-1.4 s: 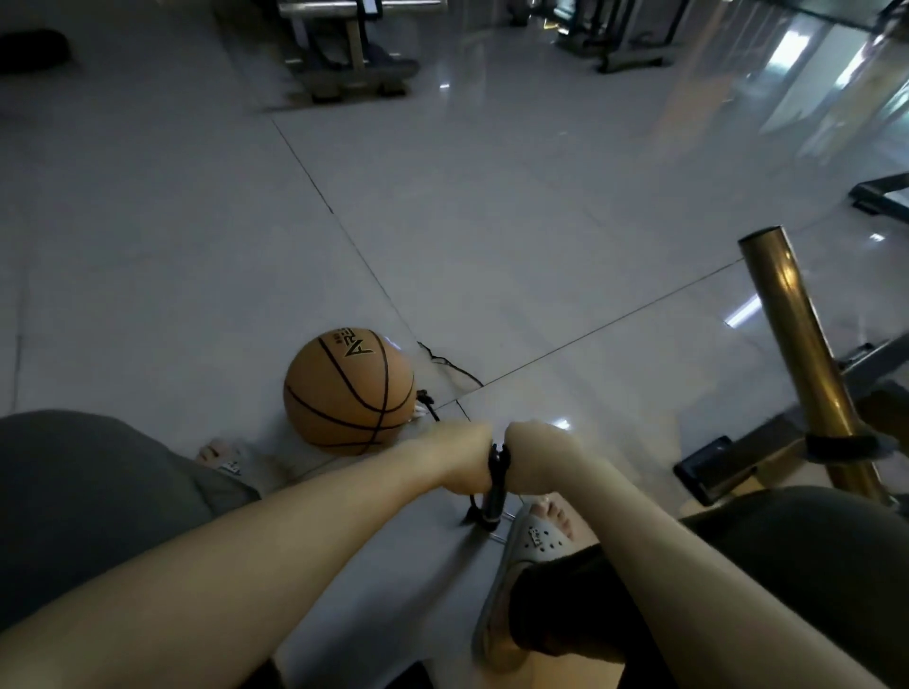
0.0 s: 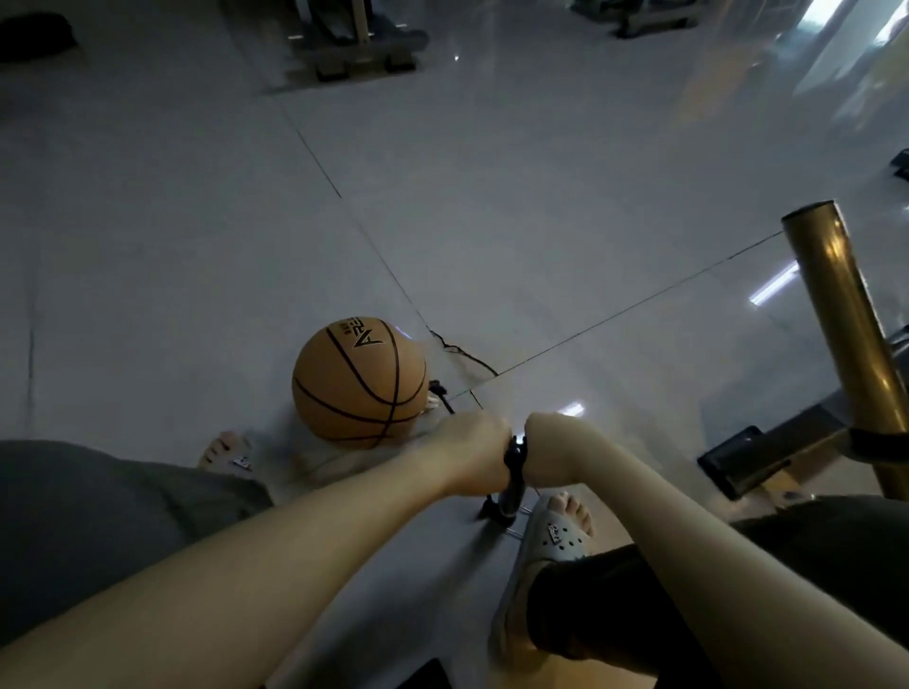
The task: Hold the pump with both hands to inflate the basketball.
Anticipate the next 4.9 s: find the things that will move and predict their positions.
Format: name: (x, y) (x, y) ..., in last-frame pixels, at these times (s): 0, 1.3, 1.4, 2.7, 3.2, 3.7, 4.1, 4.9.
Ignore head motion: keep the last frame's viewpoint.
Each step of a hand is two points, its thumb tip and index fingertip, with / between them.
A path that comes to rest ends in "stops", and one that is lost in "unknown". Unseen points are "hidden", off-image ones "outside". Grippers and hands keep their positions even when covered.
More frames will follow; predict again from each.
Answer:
black hand air pump: (513, 480) (507, 499) (508, 478) (519, 467) (514, 479) (525, 473) (519, 489) (523, 486)
left hand: (494, 458)/(490, 464) (487, 469)/(482, 472) (481, 442)/(478, 447) (502, 422)/(495, 426) (498, 453)/(494, 456) (515, 433)/(508, 438) (505, 464)/(501, 466) (512, 471)/(508, 475)
right hand: (533, 464)/(542, 462) (528, 474)/(531, 473) (530, 451)/(536, 446) (550, 449)/(555, 442) (539, 467)/(541, 461) (558, 462)/(565, 456) (545, 475)/(548, 471) (544, 475)/(554, 475)

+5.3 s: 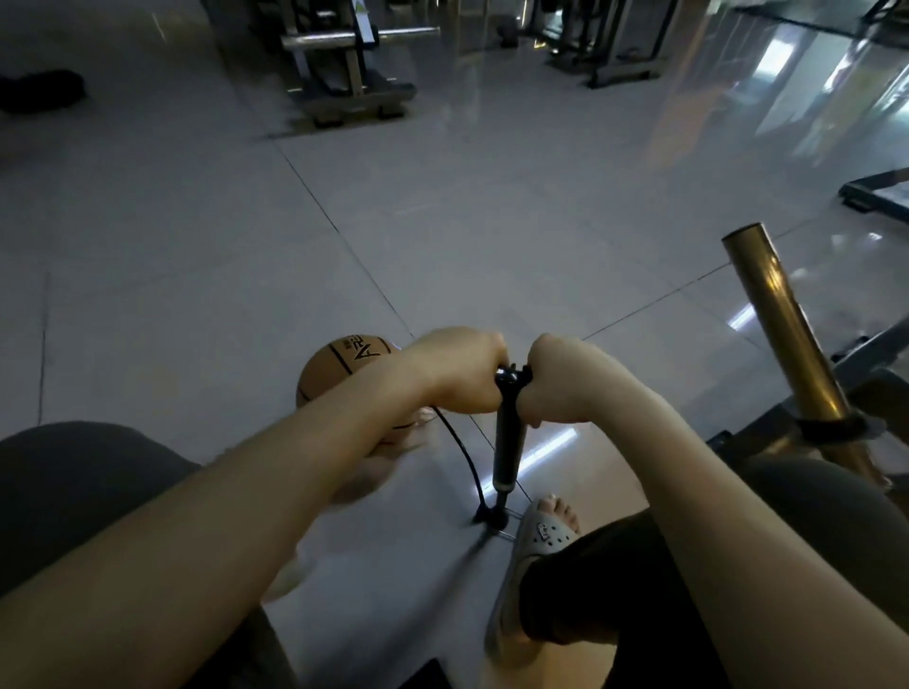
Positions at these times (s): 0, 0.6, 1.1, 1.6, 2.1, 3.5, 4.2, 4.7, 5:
black hand air pump: (508, 433) (496, 476) (497, 447) (503, 473) (514, 430) (494, 468) (506, 457) (505, 455) (504, 447)
left hand: (490, 386)/(481, 389) (477, 457)/(472, 463) (478, 408)/(469, 411) (500, 454)/(489, 452) (494, 392)/(490, 392) (477, 445)/(466, 448) (504, 431)/(478, 429) (487, 427)/(480, 430) (491, 415)/(482, 413)
right hand: (534, 407)/(543, 390) (509, 463)/(514, 460) (523, 428)/(523, 410) (522, 466)/(525, 458) (544, 409)/(549, 401) (504, 447)/(507, 444) (526, 439)/(526, 431) (525, 436)/(532, 436) (529, 430)/(530, 423)

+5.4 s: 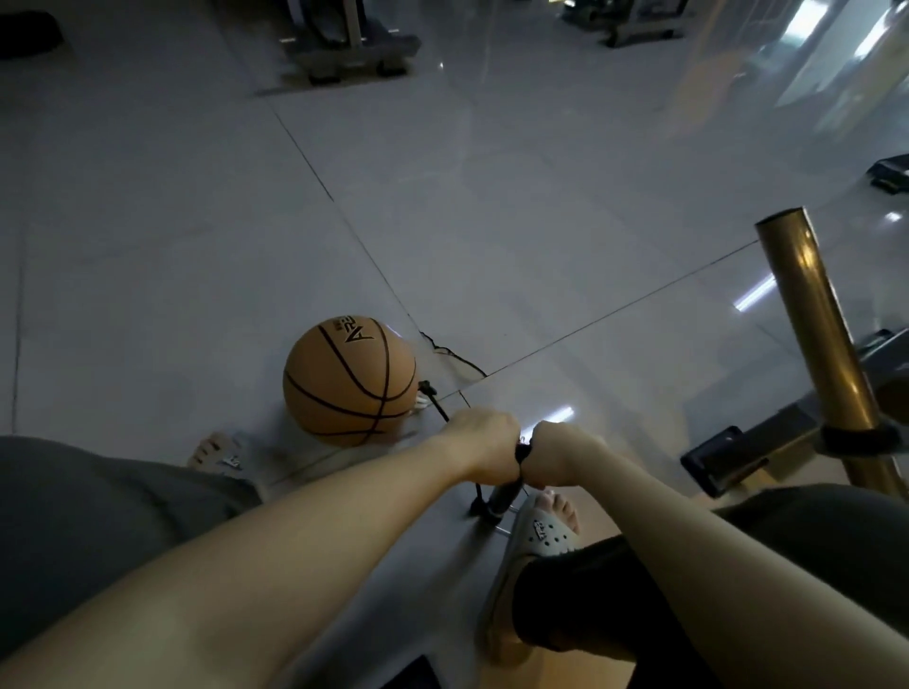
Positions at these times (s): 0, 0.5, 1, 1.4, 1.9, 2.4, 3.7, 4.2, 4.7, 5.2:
black hand air pump: (510, 486) (504, 463) (504, 464) (506, 458) (515, 456) (503, 489) (498, 456) (487, 494) (496, 470) (493, 488)
orange basketball: (351, 381) (349, 376) (371, 378) (363, 410) (320, 386) stops
left hand: (507, 459)/(499, 458) (367, 374)/(311, 321) (412, 402)/(356, 337) (393, 438)/(344, 383) (494, 452)/(499, 433) (495, 474)/(481, 470) (484, 419)/(481, 415) (467, 460)/(468, 463) (491, 443)/(486, 430) (477, 462)/(480, 457)
right hand: (535, 474)/(541, 470) (511, 425)/(512, 421) (508, 429)/(518, 425) (510, 448)/(525, 425) (516, 450)/(531, 438) (502, 488)/(509, 468) (489, 439)/(509, 415) (490, 468)/(497, 460) (490, 457)/(510, 439) (491, 477)/(504, 463)

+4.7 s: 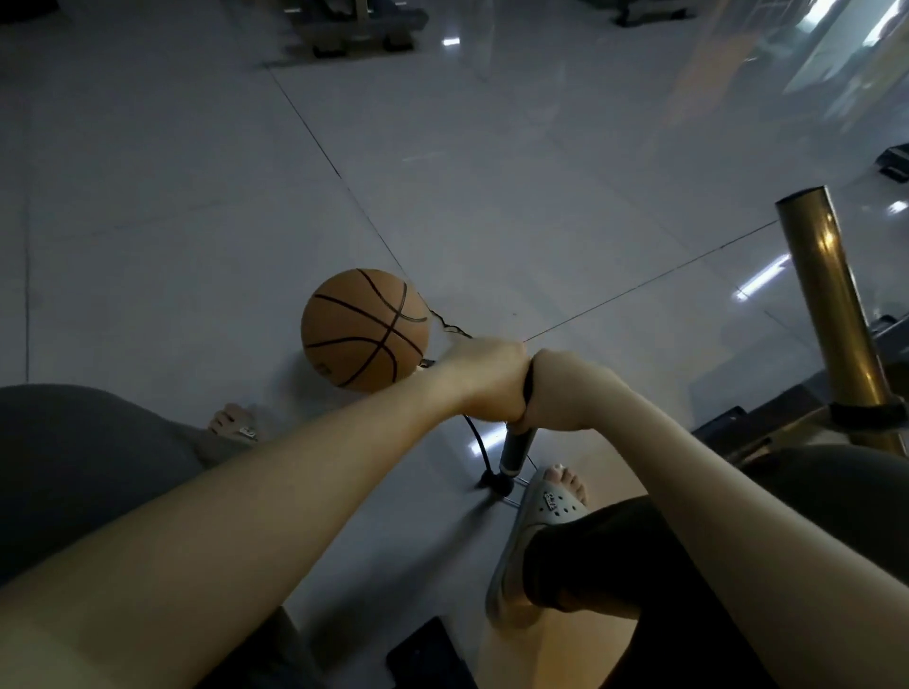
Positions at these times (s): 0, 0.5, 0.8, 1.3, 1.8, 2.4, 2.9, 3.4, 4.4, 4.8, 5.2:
black hand air pump: (518, 438) (513, 456) (529, 422) (508, 453) (522, 424) (521, 444) (516, 428) (517, 412) (526, 400) (520, 430) (523, 430)
left hand: (513, 413)/(508, 400) (498, 431)/(501, 426) (518, 390)/(514, 377) (491, 431)/(491, 430) (492, 388)/(490, 390) (496, 416)/(499, 417) (497, 397)/(498, 398) (488, 369)/(487, 373) (492, 348)/(491, 350) (503, 403)/(500, 407) (495, 399)/(491, 401)
right hand: (512, 426)/(532, 408) (512, 445)/(524, 432) (522, 403)/(548, 383) (511, 440)/(518, 433) (540, 398)/(556, 388) (539, 415)/(549, 414) (535, 397)/(545, 393) (532, 366)/(554, 367) (545, 341)/(566, 334) (538, 402)/(547, 402) (538, 396)/(553, 394)

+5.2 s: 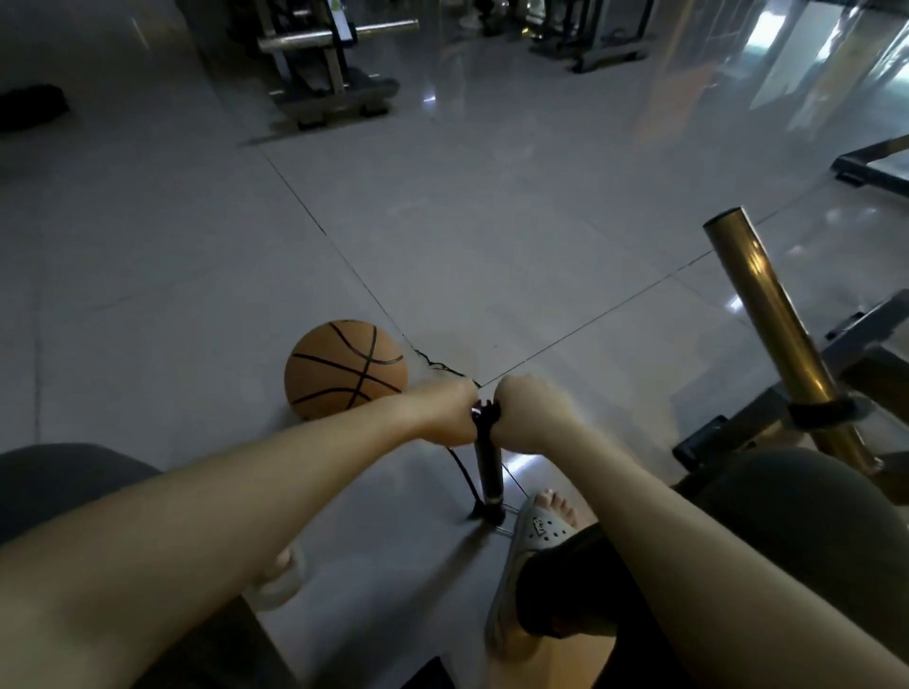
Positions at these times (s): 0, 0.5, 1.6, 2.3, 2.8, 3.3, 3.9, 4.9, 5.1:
black hand air pump: (489, 455) (488, 450) (484, 448) (497, 483) (490, 440) (507, 472) (504, 416) (499, 481) (500, 426)
left hand: (461, 428)/(458, 430) (466, 419)/(462, 423) (464, 439)/(459, 430) (496, 490)/(475, 481) (468, 424)/(465, 413) (494, 460)/(489, 460) (490, 391)/(480, 377) (505, 487)/(482, 475) (515, 400)/(479, 384)
right hand: (499, 421)/(511, 418) (501, 414)/(505, 409) (491, 429)/(505, 427) (510, 472)/(520, 465) (516, 415)/(522, 411) (534, 455)/(533, 454) (532, 385)/(543, 378) (518, 482)/(528, 469) (525, 394)/(535, 385)

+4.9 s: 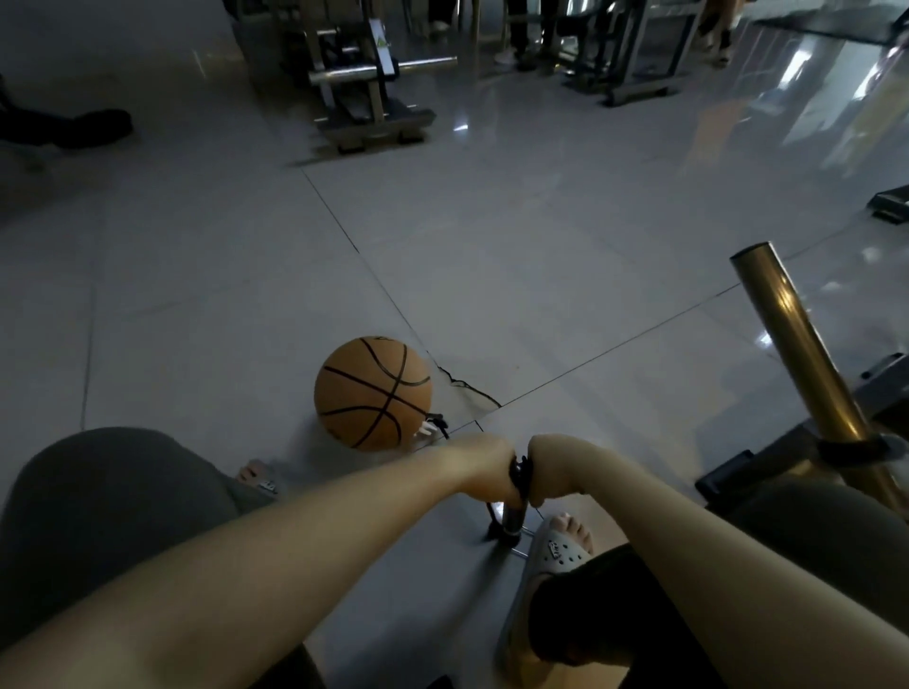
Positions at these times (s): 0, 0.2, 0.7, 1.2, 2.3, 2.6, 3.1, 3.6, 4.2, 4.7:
black hand air pump: (517, 497) (521, 441) (531, 486) (514, 505) (515, 508) (517, 456) (496, 485) (500, 483) (505, 473) (512, 494)
left hand: (522, 503)/(500, 490) (537, 417)/(503, 399) (534, 475)/(515, 469) (516, 508)/(499, 498) (500, 498)/(498, 496) (493, 420)/(497, 420) (481, 473)/(476, 477) (481, 464)/(474, 469) (492, 452)/(487, 455) (494, 484)/(489, 487)
right hand: (535, 500)/(546, 487) (547, 412)/(557, 403) (546, 472)/(556, 469) (534, 508)/(541, 498) (536, 488)/(540, 485) (546, 431)/(555, 424) (506, 465)/(511, 460) (513, 470)/(521, 468) (518, 452)/(528, 451) (533, 490)/(542, 489)

